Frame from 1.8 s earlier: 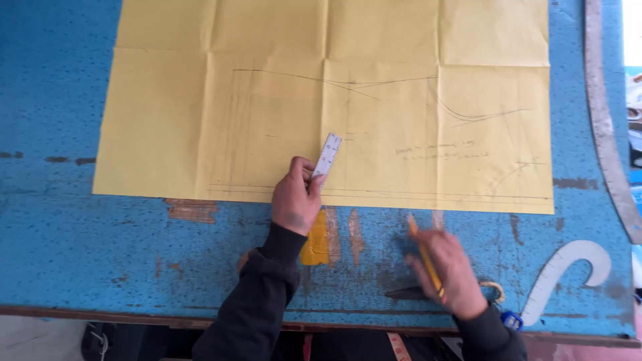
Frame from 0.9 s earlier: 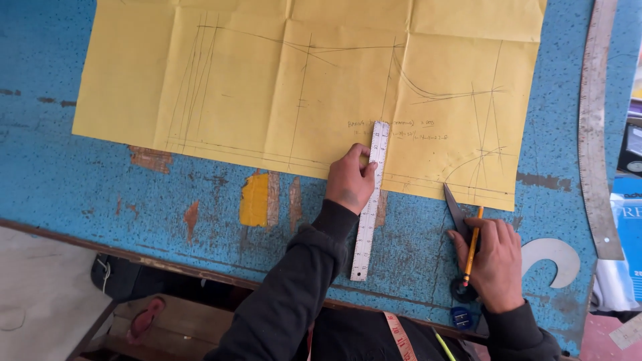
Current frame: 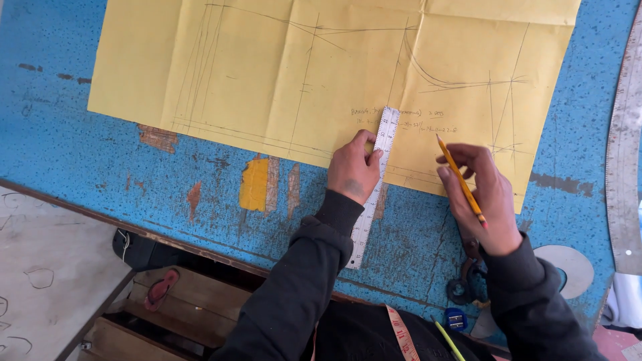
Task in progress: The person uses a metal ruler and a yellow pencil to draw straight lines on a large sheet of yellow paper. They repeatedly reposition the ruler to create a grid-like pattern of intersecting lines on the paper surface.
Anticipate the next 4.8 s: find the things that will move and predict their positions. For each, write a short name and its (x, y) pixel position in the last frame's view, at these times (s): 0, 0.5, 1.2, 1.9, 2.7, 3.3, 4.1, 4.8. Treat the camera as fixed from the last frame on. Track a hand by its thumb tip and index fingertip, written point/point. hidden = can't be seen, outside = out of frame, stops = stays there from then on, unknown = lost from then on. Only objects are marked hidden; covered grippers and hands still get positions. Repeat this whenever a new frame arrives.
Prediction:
straight metal ruler: (373, 189) (375, 188) (374, 190) (341, 145) (353, 112) (352, 111) (344, 110) (346, 119)
yellow pencil: (461, 180) (454, 114) (443, 109) (449, 109) (427, 109) (426, 110) (350, 95) (453, 116)
left hand: (377, 152)/(376, 145) (380, 153)/(377, 145) (379, 152)/(374, 143) (349, 153)/(323, 106) (362, 113)/(307, 97) (362, 110)/(306, 99) (360, 119)/(313, 101) (359, 124)/(307, 104)
right hand: (441, 168)/(450, 148) (426, 113)/(419, 106) (419, 109)/(413, 106) (423, 109)/(413, 107) (410, 110)/(408, 108) (408, 111)/(406, 111) (332, 96)/(327, 92) (429, 117)/(419, 114)

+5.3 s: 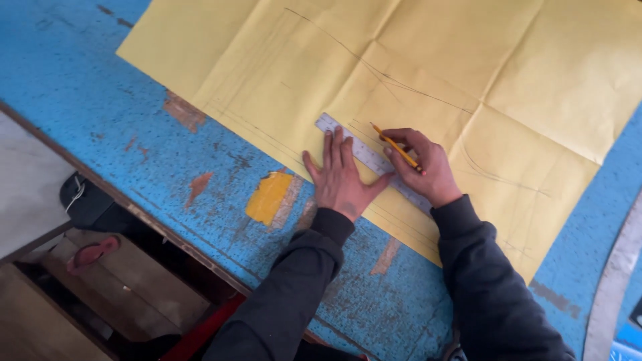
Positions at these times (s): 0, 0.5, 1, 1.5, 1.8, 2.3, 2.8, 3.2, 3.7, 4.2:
straight metal ruler: (382, 167) (376, 165) (386, 167) (390, 160) (392, 160) (393, 159) (338, 140) (333, 138) (309, 116) (302, 107)
yellow pencil: (397, 148) (383, 141) (385, 127) (387, 119) (388, 121) (496, 195) (419, 171) (381, 145) (376, 139) (374, 134)
left hand: (394, 177)/(351, 139) (393, 176)/(350, 141) (398, 178)/(357, 136) (409, 170)/(359, 131) (409, 169)/(360, 132) (409, 173)/(364, 135) (350, 150)/(305, 114) (348, 147)/(301, 111) (322, 123)/(277, 92) (310, 113)/(267, 79)
right hand: (386, 148)/(384, 130) (375, 139)/(368, 127) (372, 124)/(365, 118) (374, 120)/(366, 121) (373, 123)/(366, 121) (472, 200)/(471, 192) (405, 171)/(398, 155) (371, 144)/(362, 130) (364, 136)/(355, 127) (358, 133)/(354, 127)

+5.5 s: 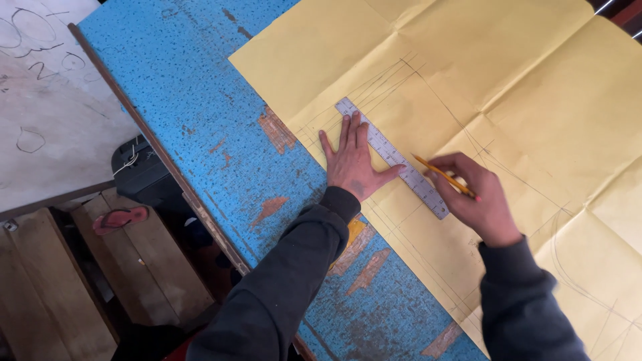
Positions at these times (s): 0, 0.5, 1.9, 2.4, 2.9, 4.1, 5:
straight metal ruler: (392, 157) (383, 151) (413, 183) (408, 175) (404, 172) (415, 173) (419, 176)
yellow pencil: (445, 176) (379, 118) (474, 194) (420, 139) (415, 138) (417, 131) (485, 199)
left hand: (403, 167)/(367, 124) (402, 167)/(367, 123) (422, 188)/(382, 142) (423, 190)/(385, 145) (423, 189)/(385, 145) (432, 189)/(390, 142) (435, 191)/(387, 143)
right hand: (431, 175)/(428, 160) (371, 113)/(363, 101) (460, 194)/(453, 173) (399, 135)/(391, 126) (400, 130)/(394, 124) (398, 130)/(390, 123) (466, 199)/(459, 190)

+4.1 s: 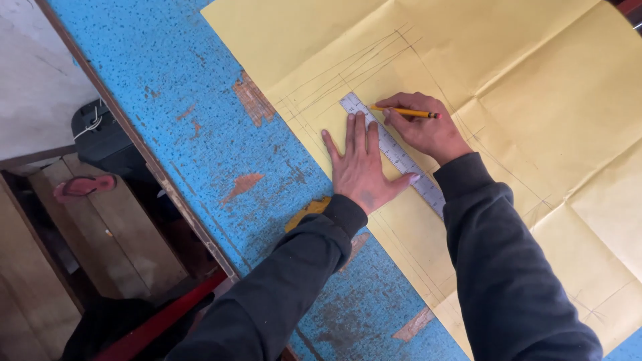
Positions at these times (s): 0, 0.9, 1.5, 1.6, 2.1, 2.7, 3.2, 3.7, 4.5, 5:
straight metal ruler: (398, 157) (402, 160) (380, 173) (380, 182) (377, 184) (375, 184) (376, 183) (376, 182) (376, 183) (367, 179)
yellow pencil: (404, 111) (467, 189) (469, 348) (439, 329) (390, 230) (388, 206) (389, 202) (393, 198) (391, 198) (354, 283)
left hand: (414, 175)/(374, 122) (418, 177)/(372, 123) (373, 192)/(401, 130) (368, 201)/(411, 146) (362, 203)/(415, 157) (357, 201)/(415, 156) (356, 202)/(414, 155) (356, 202)/(413, 156) (355, 203)/(413, 158) (373, 195)/(400, 151)
right hand: (384, 109)/(376, 101) (448, 188)/(441, 178) (449, 332)/(448, 305) (429, 311)/(423, 283) (386, 216)/(403, 205) (383, 195)/(400, 185) (385, 189)/(404, 178) (387, 185)/(407, 174) (390, 188)/(404, 176) (348, 263)/(354, 252)

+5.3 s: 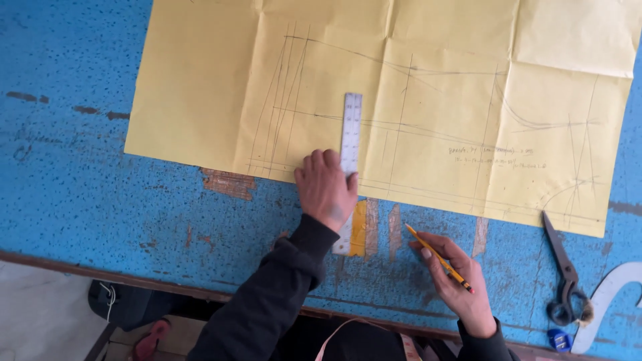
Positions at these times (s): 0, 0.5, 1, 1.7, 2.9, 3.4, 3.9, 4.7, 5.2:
straight metal ruler: (348, 170) (356, 207) (367, 212) (369, 210) (369, 203) (368, 205) (369, 206) (369, 205) (370, 198)
yellow pencil: (438, 258) (481, 249) (468, 212) (449, 194) (447, 200) (446, 161) (436, 138) (421, 139) (435, 131)
left hand: (354, 173)/(335, 168) (354, 211)/(350, 202) (364, 217)/(358, 206) (367, 213)/(360, 203) (367, 208)/(360, 195) (365, 209)/(360, 197) (365, 209)/(360, 198) (367, 209)/(360, 196) (367, 202)/(360, 189)
right hand: (423, 251)/(416, 237) (469, 243)/(453, 222) (447, 205)/(434, 187) (431, 192)/(422, 173) (431, 194)/(424, 175) (422, 156)/(415, 149) (412, 138)/(403, 134) (409, 139)/(406, 139) (413, 131)/(403, 128)

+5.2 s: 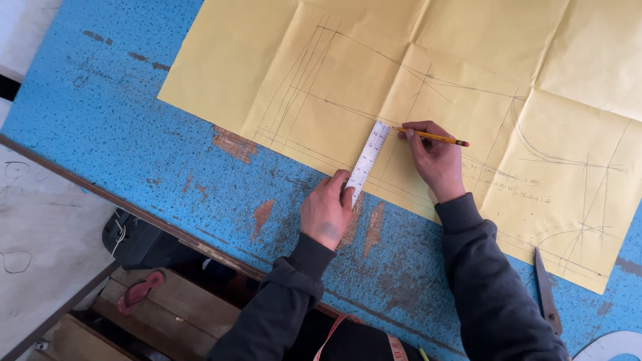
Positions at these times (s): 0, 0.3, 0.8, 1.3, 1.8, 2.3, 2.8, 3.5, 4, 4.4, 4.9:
straight metal ruler: (354, 187) (354, 187) (353, 187) (298, 174) (269, 160) (270, 160) (270, 162) (268, 164) (270, 163) (271, 165) (349, 175)
yellow pencil: (430, 135) (427, 135) (426, 140) (419, 148) (348, 137) (328, 130) (328, 129) (329, 124) (332, 108) (345, 145) (513, 273)
left hand: (350, 190)/(347, 177) (350, 189)/(348, 176) (349, 188)/(347, 176) (297, 168)/(296, 158) (269, 157)/(268, 147) (267, 155)/(268, 145) (266, 159)/(267, 149) (266, 160)/(266, 148) (267, 160)/(267, 149) (267, 163)/(267, 147) (340, 183)/(343, 172)
right hand: (408, 131)/(401, 127) (406, 131)/(399, 128) (409, 134)/(406, 132) (398, 140)/(393, 130) (331, 126)/(326, 116) (313, 120)/(307, 111) (312, 119)/(308, 111) (313, 114)/(309, 108) (314, 102)/(309, 101) (341, 133)/(334, 129) (501, 263)/(524, 248)

